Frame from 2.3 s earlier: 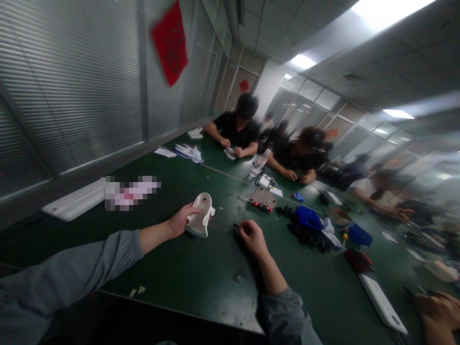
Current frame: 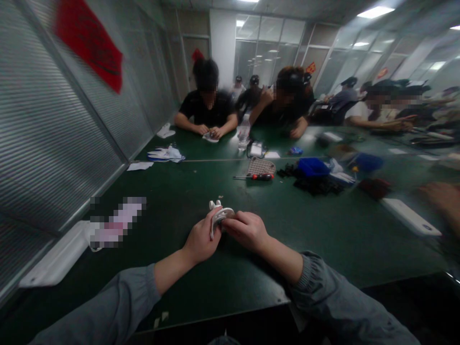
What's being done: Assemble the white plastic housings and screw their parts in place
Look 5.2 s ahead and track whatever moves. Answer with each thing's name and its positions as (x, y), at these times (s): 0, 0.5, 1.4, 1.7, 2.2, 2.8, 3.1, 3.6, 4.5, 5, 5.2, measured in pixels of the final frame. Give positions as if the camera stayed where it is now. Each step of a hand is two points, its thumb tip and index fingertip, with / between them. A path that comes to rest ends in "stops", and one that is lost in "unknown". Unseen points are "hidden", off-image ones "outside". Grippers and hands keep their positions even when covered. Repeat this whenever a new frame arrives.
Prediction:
white plastic housing with teal-edged base: (220, 217) (219, 218) (207, 211) (203, 206) (188, 199) (191, 199) (191, 199) (192, 199) (189, 200) stops
red and black screwdriver: (258, 177) (258, 177) (258, 177) (258, 180) (242, 201) (229, 215) (230, 214) (231, 215) (226, 218) stops
left hand: (221, 228)/(221, 208) (219, 227)/(222, 209) (207, 213)/(205, 201) (202, 208)/(199, 198) (187, 200)/(182, 191) (189, 203)/(185, 191) (190, 203)/(185, 191) (190, 205)/(187, 191) (189, 203)/(182, 191) (188, 203)/(184, 194) (189, 203)/(185, 194)
right hand: (227, 227)/(223, 223) (229, 231)/(221, 223) (264, 184)/(266, 173) (265, 185)/(268, 178) (245, 207)/(247, 199) (234, 221)/(235, 214) (235, 220)/(236, 214) (234, 220)/(235, 213) (230, 224)/(231, 216) stops

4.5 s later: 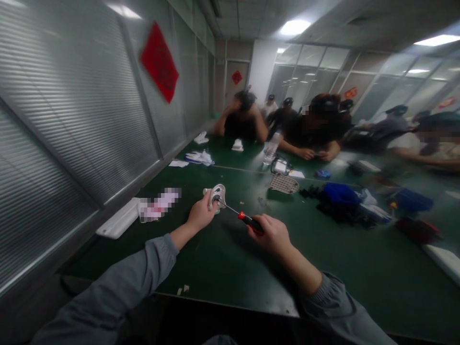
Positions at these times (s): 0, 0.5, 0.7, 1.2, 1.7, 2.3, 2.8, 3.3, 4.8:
right hand: (250, 227)/(252, 220) (251, 226)/(254, 220) (251, 227)/(253, 220) (251, 227)/(253, 216) (252, 233)/(257, 209) (250, 236)/(254, 214) (252, 233)/(253, 214) (252, 232)/(252, 214) (249, 234)/(251, 214)

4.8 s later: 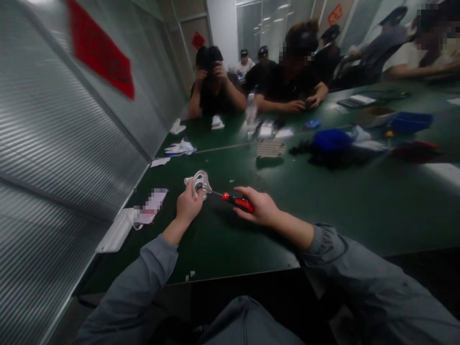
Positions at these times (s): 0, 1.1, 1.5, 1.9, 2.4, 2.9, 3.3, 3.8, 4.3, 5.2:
right hand: (237, 211)/(235, 190) (238, 210)/(235, 188) (239, 211)/(235, 187) (237, 212)/(235, 186) (239, 208)/(236, 185) (237, 210)/(238, 182) (240, 204)/(239, 180) (239, 210)/(238, 183) stops

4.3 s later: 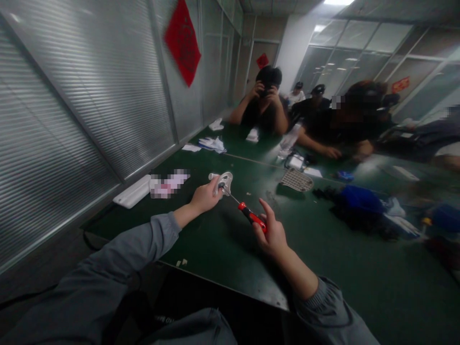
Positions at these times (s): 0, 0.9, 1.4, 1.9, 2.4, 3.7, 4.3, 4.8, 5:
right hand: (253, 223)/(260, 200) (251, 224)/(261, 200) (254, 221)/(264, 198) (250, 225)/(259, 201) (251, 224)/(252, 205) (255, 223)/(262, 201) (254, 221)/(261, 200) (254, 221)/(262, 200) (250, 225)/(259, 201)

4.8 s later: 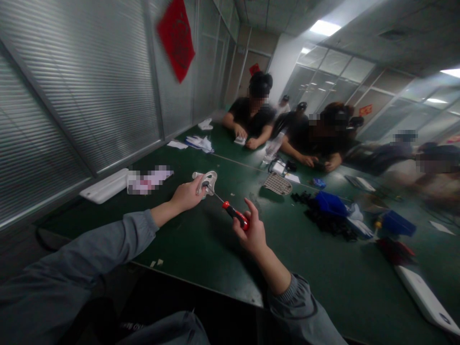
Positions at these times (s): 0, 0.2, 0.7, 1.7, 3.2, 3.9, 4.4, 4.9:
white plastic housing with teal-edged base: (208, 182) (208, 183) (207, 182) (207, 183) hidden hidden (188, 158) (188, 158)
red and black screwdriver: (231, 211) (230, 214) (231, 211) (229, 214) (235, 221) (235, 219) (237, 211) (276, 211)
right hand: (236, 220)/(245, 200) (232, 224)/(241, 200) (237, 219)/(244, 199) (231, 225)/(234, 207) (233, 227)/(235, 217) (233, 225)/(235, 215) (239, 221)/(241, 212) (266, 211)/(264, 210)

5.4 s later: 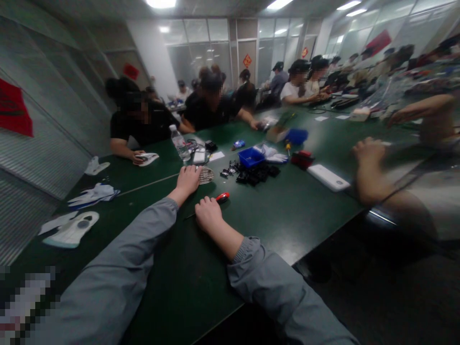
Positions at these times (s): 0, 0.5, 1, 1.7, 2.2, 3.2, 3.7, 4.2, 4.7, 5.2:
white plastic housing: (201, 175) (189, 190) (164, 204) (170, 243) (170, 249) (170, 273) (171, 288) stops
left hand: (200, 178)/(201, 168) (182, 191)/(186, 188) (152, 210)/(163, 207) (149, 260)/(152, 251) (157, 273)/(158, 253) unknown
right hand: (198, 211)/(199, 211) (198, 212)/(201, 208) (198, 212)/(201, 208) (206, 203)/(210, 201) (205, 201)/(214, 199) (214, 196)/(218, 194) (203, 205)/(210, 199) (199, 209)/(208, 202) (197, 210)/(204, 205) (174, 225)/(174, 216)

